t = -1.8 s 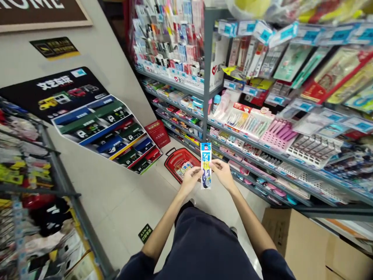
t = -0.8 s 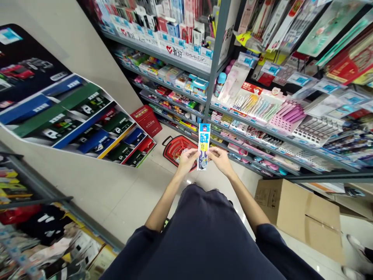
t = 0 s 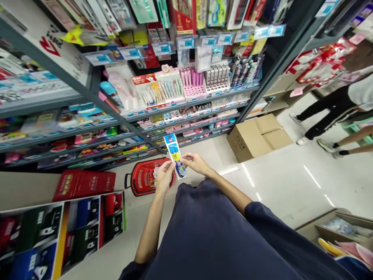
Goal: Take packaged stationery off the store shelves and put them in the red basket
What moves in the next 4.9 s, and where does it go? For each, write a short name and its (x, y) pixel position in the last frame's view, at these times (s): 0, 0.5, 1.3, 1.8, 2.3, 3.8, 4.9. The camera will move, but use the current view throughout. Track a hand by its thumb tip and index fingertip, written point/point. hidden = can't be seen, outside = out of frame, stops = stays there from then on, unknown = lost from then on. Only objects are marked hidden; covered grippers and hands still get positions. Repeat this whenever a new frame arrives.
narrow blue and yellow stationery pack: (175, 156) (209, 161) (257, 170) (238, 189) (164, 274) (177, 257) (232, 212)
left hand: (176, 164)/(176, 161) (210, 167)/(208, 166) (266, 173)/(257, 173) (246, 196)/(238, 193) outside/(171, 270) (180, 271)/(179, 255) (237, 222)/(229, 213)
right hand: (179, 161)/(180, 161) (213, 165)/(212, 166) (264, 171)/(257, 171) (245, 192)/(239, 190) outside/(172, 271) (181, 271)/(182, 258) (239, 220)/(233, 213)

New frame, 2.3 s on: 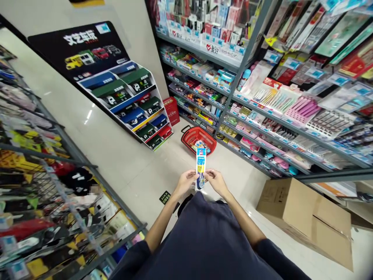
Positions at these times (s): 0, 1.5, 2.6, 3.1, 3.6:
narrow blue and yellow stationery pack: (200, 169) (208, 172) (260, 195) (339, 221) (326, 196)
left hand: (200, 175)/(200, 174) (206, 178)/(205, 176) (261, 201)/(254, 196) (343, 232)/(326, 222) (331, 205)/(317, 199)
right hand: (203, 173)/(202, 173) (209, 177)/(208, 177) (265, 202)/(258, 199) (346, 232)/(332, 225) (334, 205)/(322, 201)

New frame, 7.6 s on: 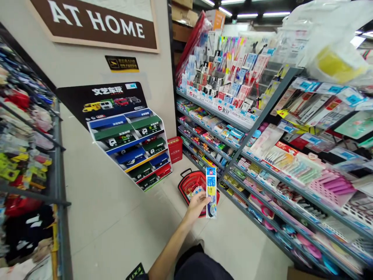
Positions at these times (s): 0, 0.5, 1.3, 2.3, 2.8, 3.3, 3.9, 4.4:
narrow blue and yellow stationery pack: (211, 192) (203, 215) (157, 170) (164, 152) (158, 154) (172, 168) outside outside
left hand: (212, 198)/(212, 196) (201, 226)/(202, 219) (151, 173)/(156, 175) (158, 153)/(160, 157) (154, 154)/(157, 159) (168, 166)/(170, 171) outside outside

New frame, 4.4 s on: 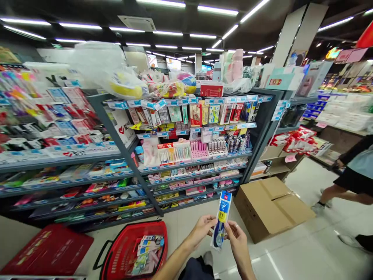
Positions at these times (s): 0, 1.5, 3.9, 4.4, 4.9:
narrow blue and yellow stationery pack: (221, 219) (275, 148) (252, 108) (254, 106) (255, 105)
left hand: (218, 219)/(218, 224) (275, 151)/(269, 154) (250, 101)/(248, 101) (258, 104)/(254, 103) (259, 103)/(255, 102)
right hand: (224, 224)/(222, 223) (278, 151)/(273, 152) (250, 100)/(249, 100) (251, 108)/(250, 107) (256, 106)/(254, 106)

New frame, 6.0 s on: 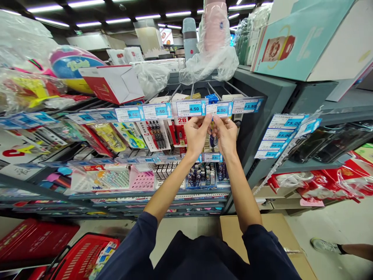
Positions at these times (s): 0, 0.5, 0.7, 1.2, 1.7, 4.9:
left hand: (212, 113)/(212, 119) (211, 115)/(211, 116) (213, 125)/(210, 122) (215, 139)/(212, 140) (213, 136)/(213, 136) unknown
right hand: (216, 115)/(214, 120) (215, 118)/(213, 121) (219, 125)/(217, 125) (215, 140)/(216, 138) unknown

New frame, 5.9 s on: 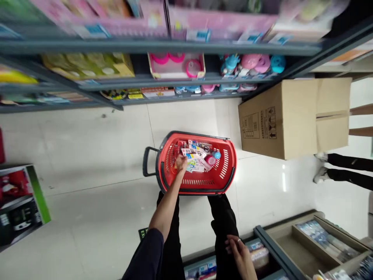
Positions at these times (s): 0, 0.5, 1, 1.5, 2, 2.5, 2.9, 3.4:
scissors on a white card: (195, 159) (227, 219) hidden hidden hidden hidden hidden hidden
left hand: (188, 156)/(187, 159) (237, 259)/(212, 232) unknown
right hand: (232, 238)/(228, 237) outside unknown

